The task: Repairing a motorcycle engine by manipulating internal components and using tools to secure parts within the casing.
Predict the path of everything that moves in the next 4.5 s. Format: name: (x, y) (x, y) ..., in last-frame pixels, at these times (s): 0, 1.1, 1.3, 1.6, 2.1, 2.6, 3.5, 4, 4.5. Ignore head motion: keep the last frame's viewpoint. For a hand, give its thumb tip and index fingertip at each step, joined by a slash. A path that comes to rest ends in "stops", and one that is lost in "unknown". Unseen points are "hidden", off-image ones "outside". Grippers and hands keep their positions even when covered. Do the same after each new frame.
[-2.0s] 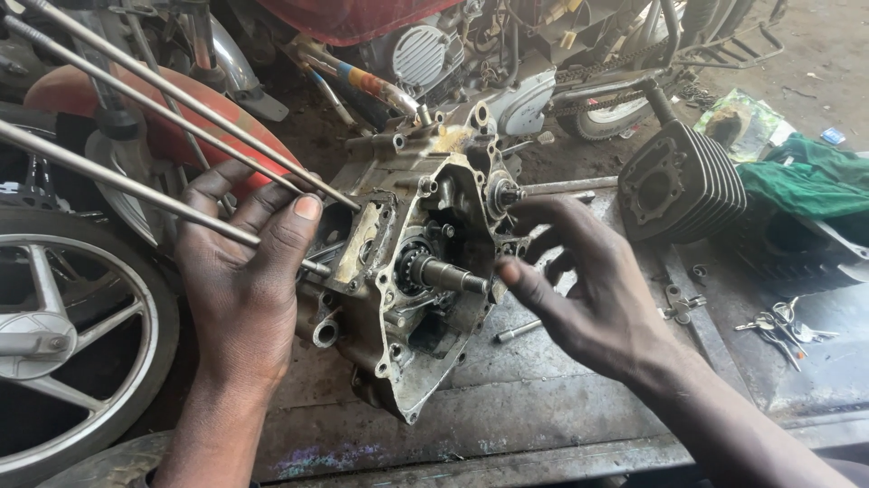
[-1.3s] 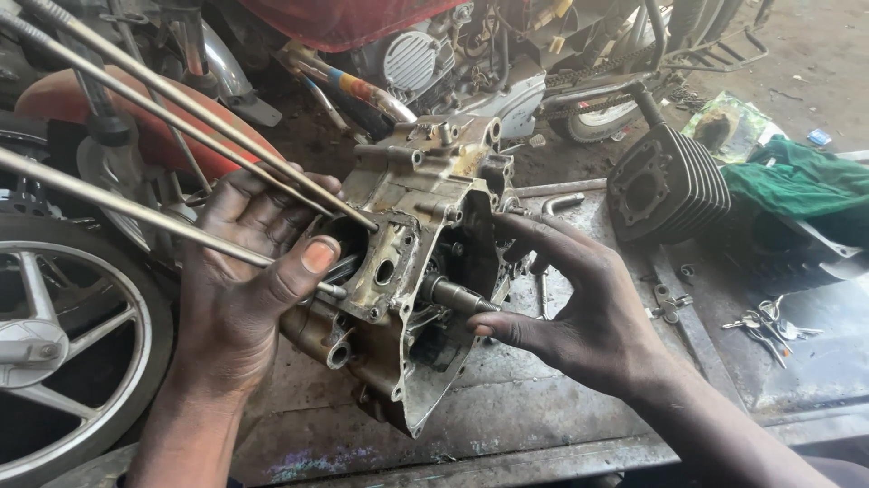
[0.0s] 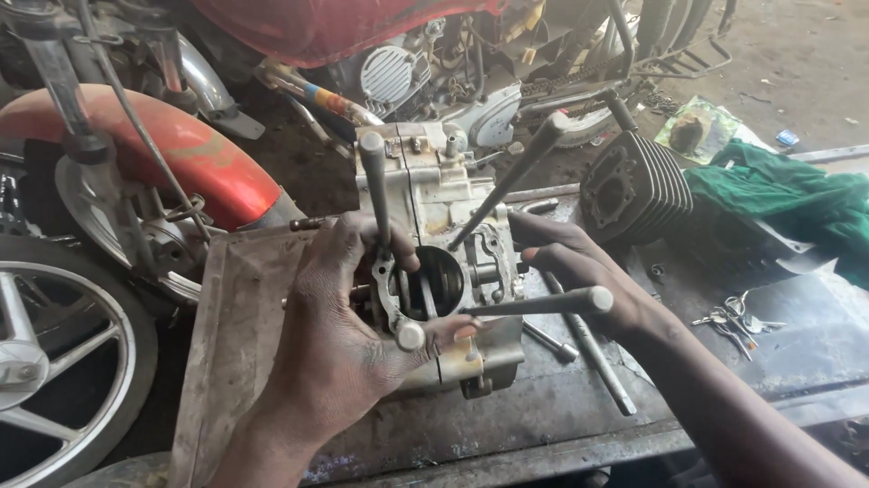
left hand: (474, 325)/(404, 265) (351, 326)/(363, 208) (329, 251)/(334, 233) (346, 281)/(339, 317) (346, 294)/(361, 298) (290, 334)/(341, 305) (329, 276)/(317, 324) (358, 302)/(359, 265) (297, 334)/(352, 272)
right hand: (533, 256)/(490, 207) (437, 285)/(446, 235) (435, 273)/(444, 242) (429, 275)/(441, 246) (432, 285)/(441, 241) (426, 297)/(440, 244) (433, 313)/(437, 231) (432, 313)/(438, 228) (425, 321)/(441, 229)

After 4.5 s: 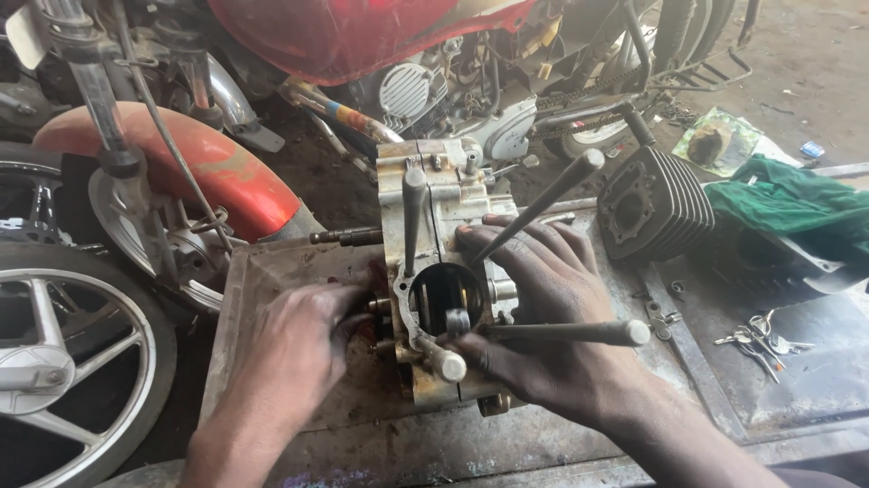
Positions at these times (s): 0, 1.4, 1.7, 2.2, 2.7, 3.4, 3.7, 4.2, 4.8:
motorcycle engine crankcase with long studs: (441, 277) (435, 265) (427, 273) (430, 278) (417, 286) (413, 288) (410, 288) (415, 274) (422, 267)
left hand: (315, 346)/(369, 285) (436, 378)/(400, 382) (326, 280)/(343, 356) (319, 246)/(310, 294) (308, 297)/(293, 333) (328, 331)/(343, 219) (320, 325)/(336, 215) (348, 308)/(342, 209) (391, 316)/(355, 217)
right hand: (445, 337)/(461, 245) (500, 316)/(488, 201) (477, 281)/(535, 204) (493, 298)/(523, 240) (518, 301)/(515, 221) (526, 284)/(508, 202) (513, 307)/(516, 268) (534, 263)/(526, 260) (544, 220)/(532, 259)

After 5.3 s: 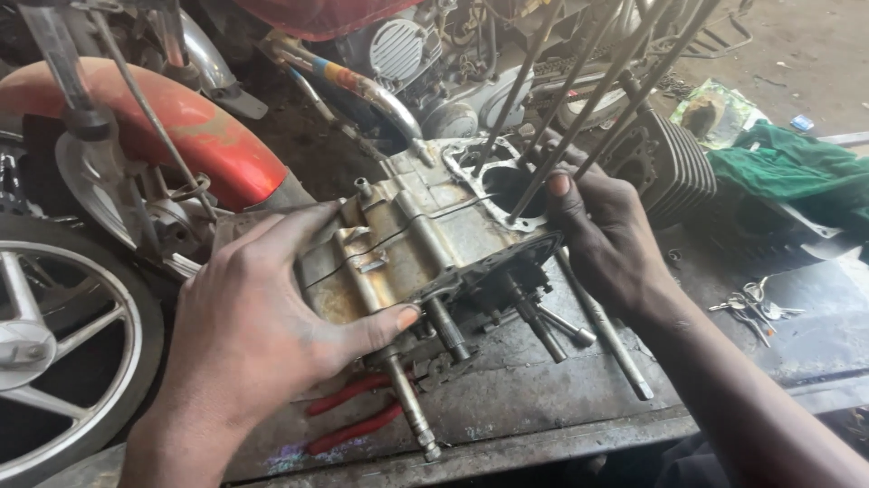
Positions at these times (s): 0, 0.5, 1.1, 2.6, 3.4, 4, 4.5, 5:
motorcycle engine crankcase with long studs: (428, 244) (435, 242) (459, 241) (438, 220) (420, 210) (416, 211) (419, 205) (419, 202)
Y-shaped three-way socket wrench: (540, 313) (540, 313) (540, 313) (540, 313) (540, 313) (531, 298) (561, 248) (585, 194)
left hand: (410, 320)/(345, 202) (451, 215)/(405, 162) (484, 303)/(420, 167) (445, 153)/(352, 97) (389, 172)/(324, 98) (384, 170)/(327, 105) (391, 162)/(337, 120) (389, 159)/(334, 123)
right hand: (552, 178)/(544, 231) (556, 178)/(523, 207) (575, 248)/(536, 159) (535, 172)/(547, 223) (547, 228)/(536, 220) (537, 309)/(529, 293) (544, 267)/(531, 230) (582, 221)/(547, 213)

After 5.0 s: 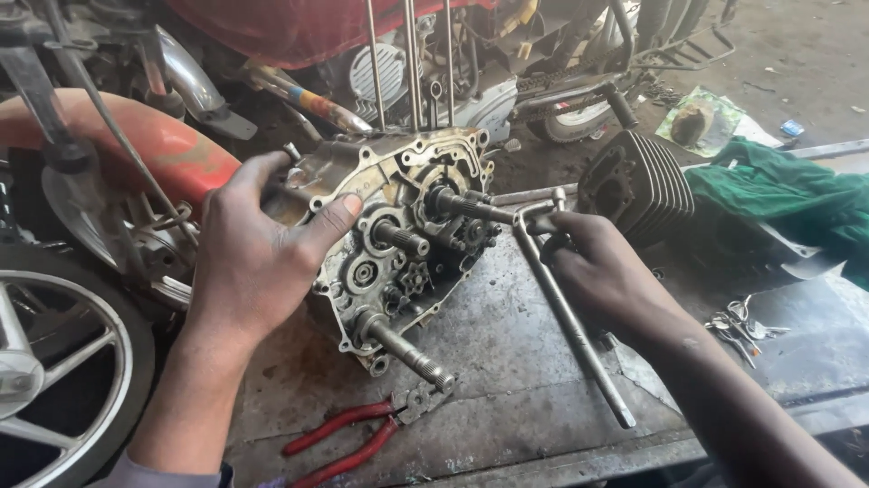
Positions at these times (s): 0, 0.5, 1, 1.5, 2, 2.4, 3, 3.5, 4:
Y-shaped three-way socket wrench: (554, 225) (577, 210) (539, 256) (519, 280) (525, 277) (526, 267) (526, 270) (518, 267) (518, 273)
left hand: (352, 199)/(300, 161) (349, 201)/(307, 174) (351, 198)/(296, 160) (351, 200)/(308, 170) (351, 198)/(316, 180) (351, 198)/(309, 173) (350, 196)/(311, 172) (349, 195)/(317, 180) (351, 197)/(318, 180)
right hand: (555, 251)/(522, 240) (541, 218)/(548, 197) (510, 257)/(484, 240) (500, 265)/(470, 255) (488, 265)/(476, 263) (515, 281)/(511, 280) (505, 255)/(510, 306) (524, 287)/(532, 297) (536, 281)/(490, 256)

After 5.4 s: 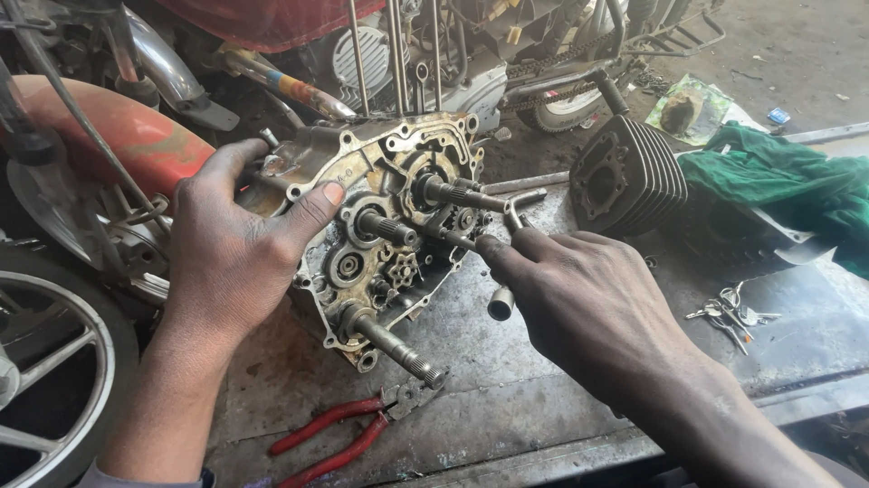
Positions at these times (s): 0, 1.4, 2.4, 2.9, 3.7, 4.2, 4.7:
right hand: (533, 287)/(500, 267) (530, 286)/(493, 261) (488, 278)/(528, 298) (487, 271)/(494, 277) (524, 285)/(521, 293) (476, 271)/(488, 330) (493, 271)/(510, 295)

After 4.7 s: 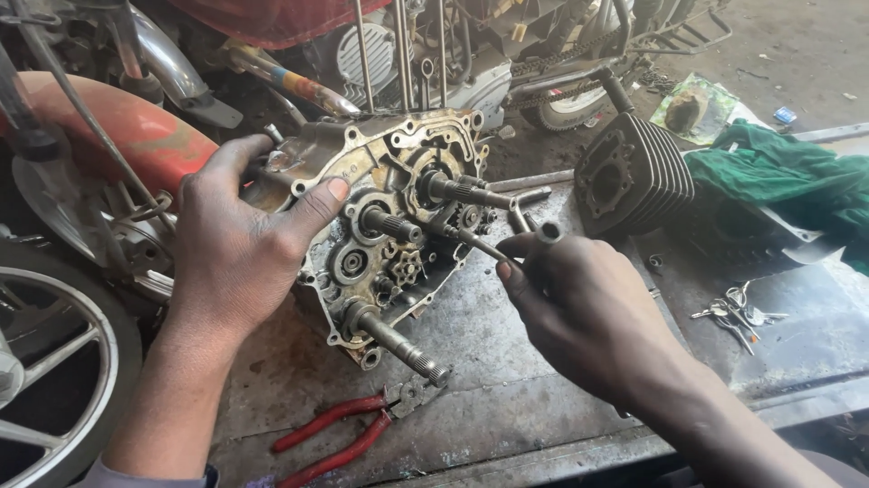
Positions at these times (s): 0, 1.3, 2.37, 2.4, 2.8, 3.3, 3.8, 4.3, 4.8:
Y-shaped three-way socket wrench: (527, 262) (512, 269) (512, 270) (512, 270) (524, 261) (508, 270) stops
right hand: (500, 269)/(517, 294) (515, 293)/(487, 261) (536, 291)/(489, 239) (535, 296)/(489, 238) (502, 245)/(513, 277) (517, 298)/(501, 275) (494, 250)/(496, 279) (490, 284)/(507, 288) (533, 287)/(495, 250)

